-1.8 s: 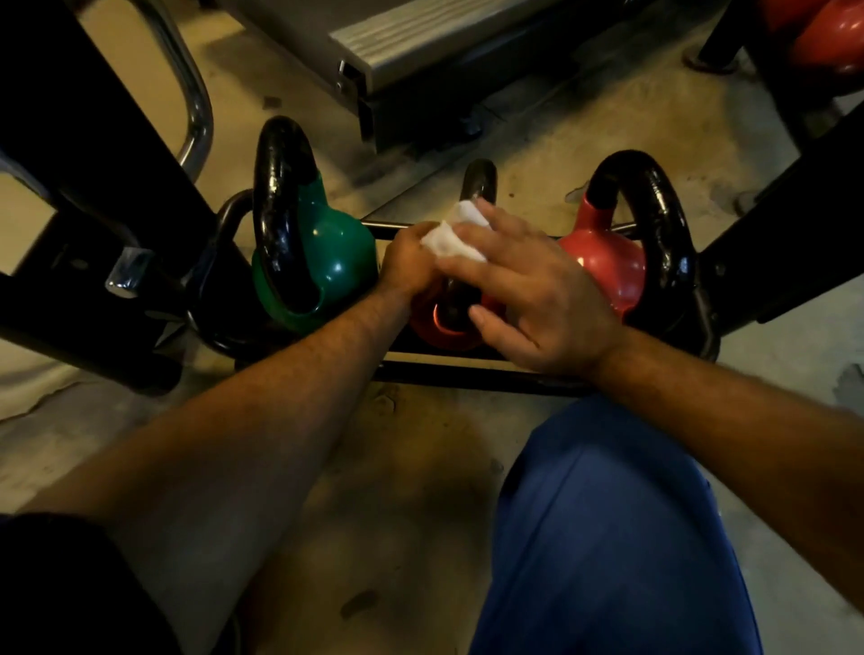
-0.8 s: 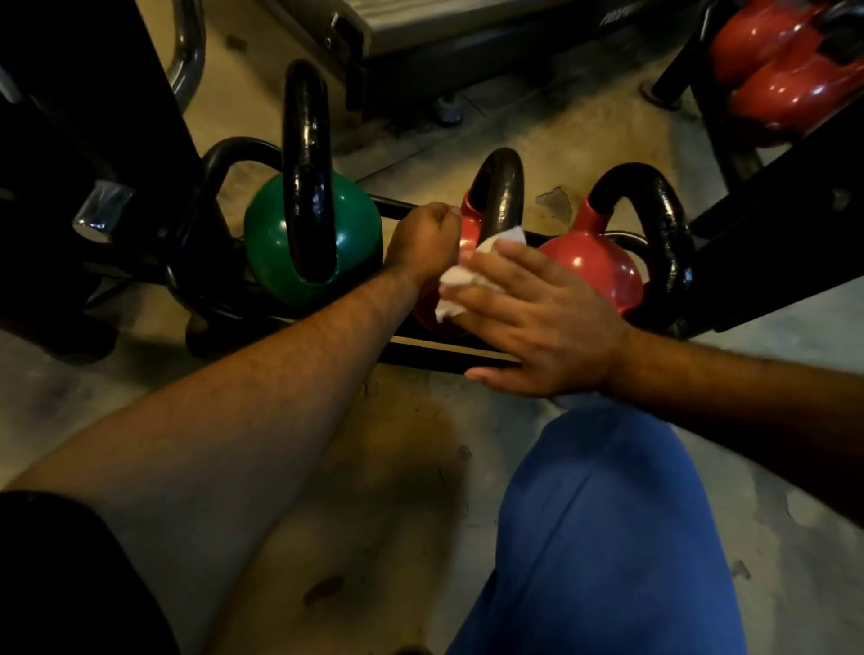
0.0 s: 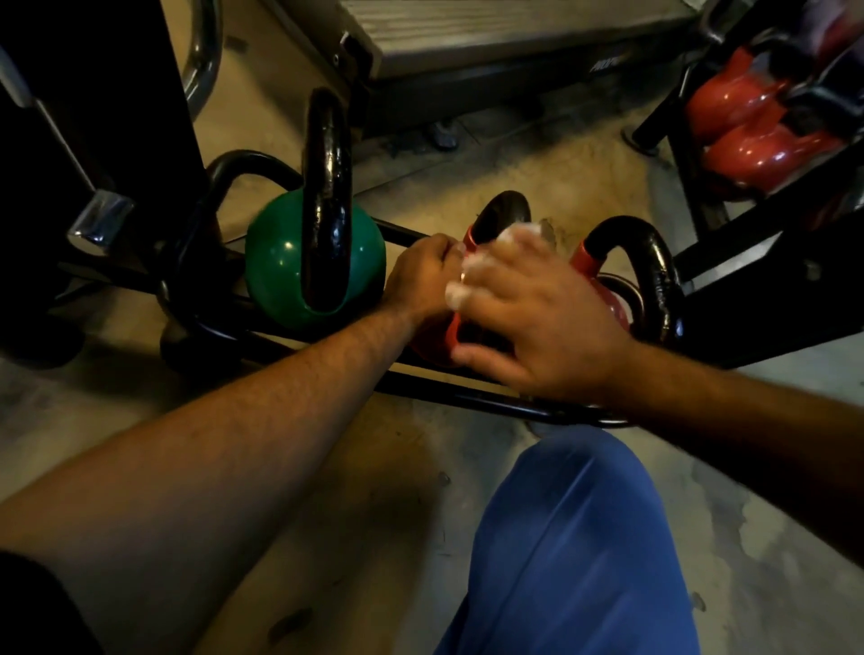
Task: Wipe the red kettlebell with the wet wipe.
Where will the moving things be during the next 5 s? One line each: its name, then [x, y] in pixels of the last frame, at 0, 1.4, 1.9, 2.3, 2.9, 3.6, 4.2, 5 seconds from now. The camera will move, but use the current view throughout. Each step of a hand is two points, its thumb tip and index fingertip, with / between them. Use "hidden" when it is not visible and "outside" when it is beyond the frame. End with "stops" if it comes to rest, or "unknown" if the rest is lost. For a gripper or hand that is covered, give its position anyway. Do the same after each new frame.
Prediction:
white wet wipe: [494, 261] hidden [483, 245] [487, 233] [490, 202] [488, 232] [491, 275] [487, 272]
left hand: [463, 244]/[465, 258] [457, 243]/[461, 250] [460, 245]/[463, 254] [467, 244]/[468, 252] [463, 243]/[466, 257] [469, 236]/[466, 256] [474, 267]/[473, 262] [471, 251]/[475, 264]
right hand: [451, 338]/[453, 287] [440, 231]/[473, 249] [468, 225]/[477, 245] [495, 208]/[483, 234] [508, 209]/[493, 224] [496, 278]/[474, 243] [472, 351]/[458, 285] [477, 330]/[465, 278]

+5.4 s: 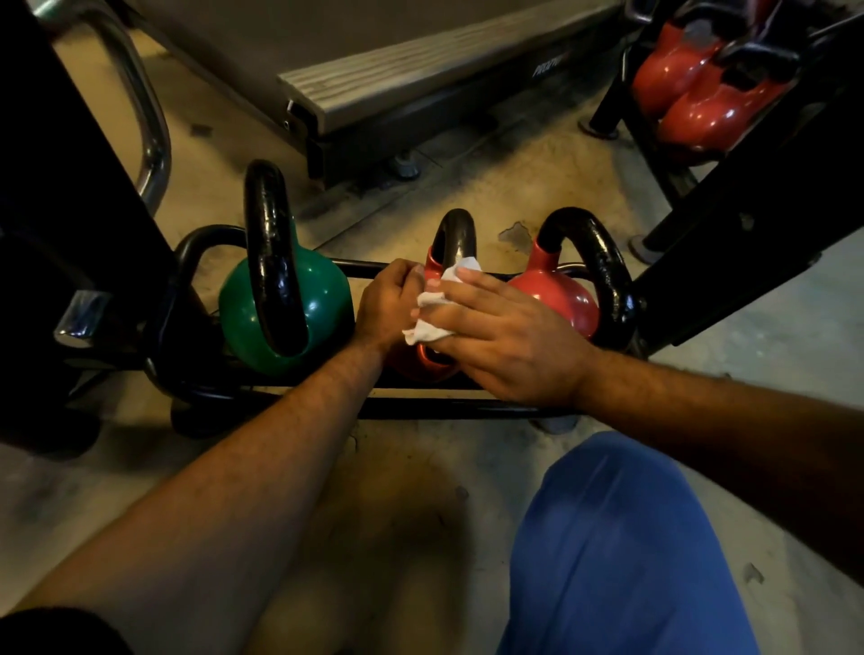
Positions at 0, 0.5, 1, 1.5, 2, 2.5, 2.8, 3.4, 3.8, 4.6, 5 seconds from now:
white wet wipe: [437, 303] [496, 305] [474, 315] [474, 343] [475, 332] [473, 334] [475, 272] [466, 265] [434, 280] [435, 299] [433, 241]
right hand: [448, 345]/[418, 320] [504, 288]/[492, 268] [473, 307]/[451, 285] [512, 244]/[422, 324] [524, 238]/[439, 285] [560, 237]/[443, 294] [570, 163]/[474, 232] [524, 169]/[467, 229] [517, 217]/[459, 248] [531, 210]/[441, 285] [523, 145]/[466, 242]

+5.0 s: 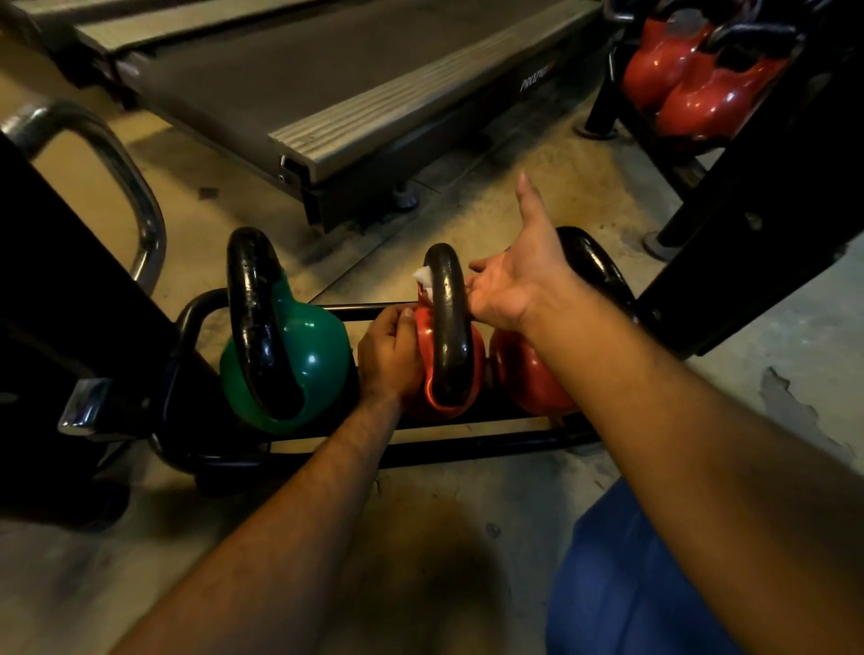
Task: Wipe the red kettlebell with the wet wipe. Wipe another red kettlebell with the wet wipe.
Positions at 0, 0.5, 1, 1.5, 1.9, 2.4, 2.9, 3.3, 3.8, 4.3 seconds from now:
white wet wipe: [424, 280] [421, 276] [424, 280] [433, 350] [428, 366] [461, 267] [467, 288] [492, 286] [647, 239] [580, 247]
left hand: [409, 307]/[425, 312] [406, 308]/[423, 313] [406, 307]/[424, 314] [407, 310]/[425, 318] [406, 307]/[421, 314] [408, 306]/[426, 315] [414, 305]/[429, 314] [409, 294]/[415, 290] [560, 275]/[562, 275] [545, 293]/[546, 297]
right hand: [499, 175]/[459, 275] [466, 195]/[452, 277] [466, 172]/[451, 251] [491, 273]/[459, 290] [463, 333]/[449, 314] [502, 131]/[475, 226] [455, 262]/[443, 272] [504, 279]/[498, 257] [660, 226]/[658, 206] [598, 264]/[573, 240]

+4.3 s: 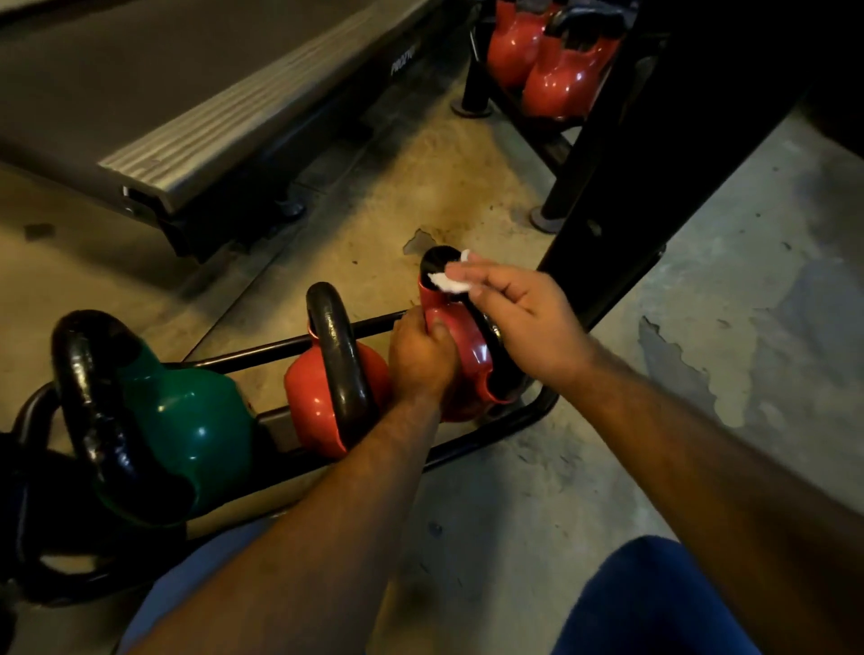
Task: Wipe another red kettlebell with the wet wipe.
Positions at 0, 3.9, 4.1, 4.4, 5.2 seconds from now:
white wet wipe: [452, 277] [474, 318] [463, 297] [456, 291] [460, 241]
right hand: [472, 291]/[445, 272] [494, 363]/[455, 314] [484, 324]/[446, 300] [483, 295]/[442, 298] [480, 284]/[458, 245]

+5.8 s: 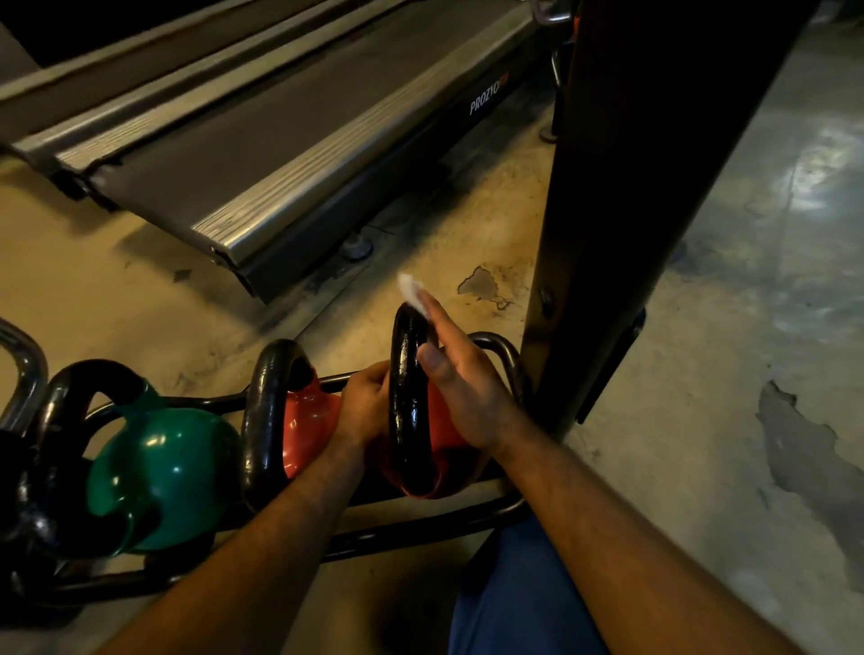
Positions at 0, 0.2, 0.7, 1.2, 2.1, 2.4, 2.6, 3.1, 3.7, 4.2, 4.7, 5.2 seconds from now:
white wet wipe: [412, 294] [397, 301] [380, 309] [354, 341] [378, 399] [390, 427] [403, 443] [407, 406] [399, 385] [378, 304] [400, 342] [383, 349]
left hand: [404, 362]/[417, 375] [406, 362]/[419, 374] [403, 368]/[415, 375] [402, 372]/[417, 373] [399, 366]/[417, 379] [393, 367]/[414, 382] [396, 365]/[412, 387] [391, 371]/[407, 386] stops
right hand: [407, 340]/[417, 289] [415, 330]/[411, 288] [402, 333]/[389, 293] [346, 358]/[360, 340] [401, 445]/[382, 423] [404, 488]/[391, 456] [421, 489]/[413, 462] [414, 492]/[420, 458] [392, 436]/[413, 397] [369, 404]/[389, 331] [387, 344]/[406, 325] [374, 365]/[396, 353]

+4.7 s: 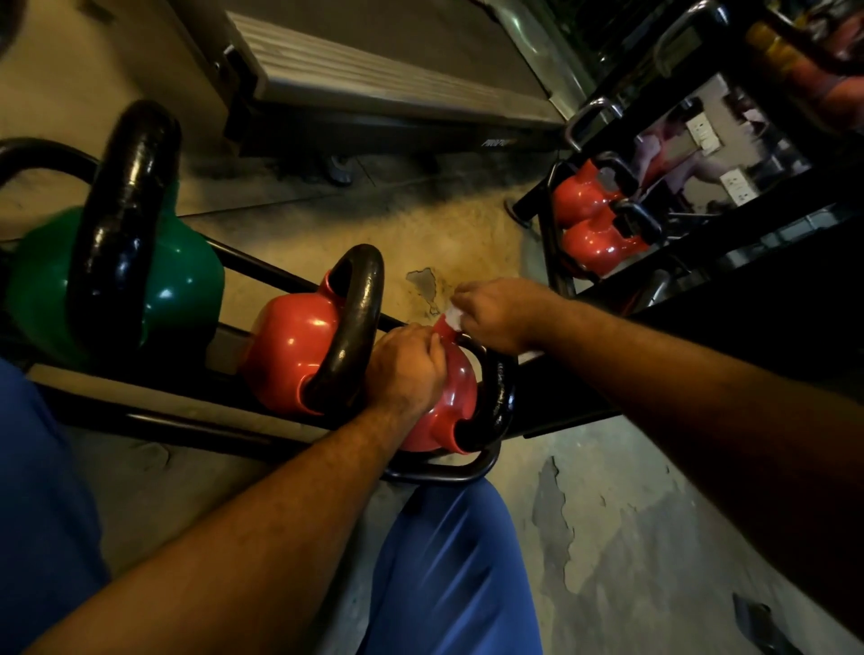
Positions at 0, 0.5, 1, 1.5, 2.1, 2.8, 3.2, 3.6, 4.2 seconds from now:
white wet wipe: [455, 315] [456, 315] [483, 345] [482, 359] [485, 380] [504, 392] [504, 401] [498, 402] [464, 408]
right hand: [457, 312]/[457, 302] [454, 325]/[451, 322] [473, 380]/[462, 362] [481, 401]/[458, 387] [489, 411]/[473, 400] [519, 416]/[500, 396] [496, 402]/[503, 380] [513, 399]/[490, 370] [495, 407]/[480, 394]

